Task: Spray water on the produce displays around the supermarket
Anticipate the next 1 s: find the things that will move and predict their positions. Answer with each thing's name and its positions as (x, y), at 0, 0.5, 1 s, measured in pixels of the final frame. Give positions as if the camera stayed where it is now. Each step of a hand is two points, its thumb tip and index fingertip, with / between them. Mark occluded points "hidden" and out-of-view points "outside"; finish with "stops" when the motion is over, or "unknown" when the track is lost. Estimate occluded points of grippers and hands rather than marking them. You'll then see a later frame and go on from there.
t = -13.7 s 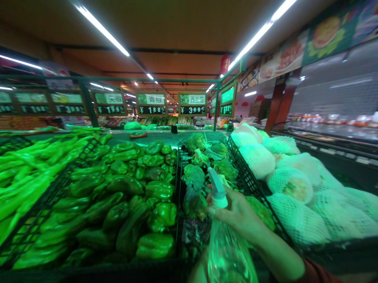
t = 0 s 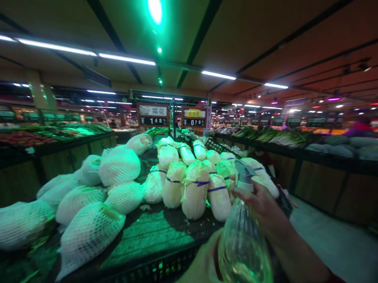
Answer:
clear plastic spray bottle: (243, 230) (214, 223) (219, 226)
left hand: outside/(238, 232) outside/(214, 224) outside/(215, 226)
right hand: (231, 187)/(229, 183) (194, 187)/(194, 181) (201, 187)/(201, 180)

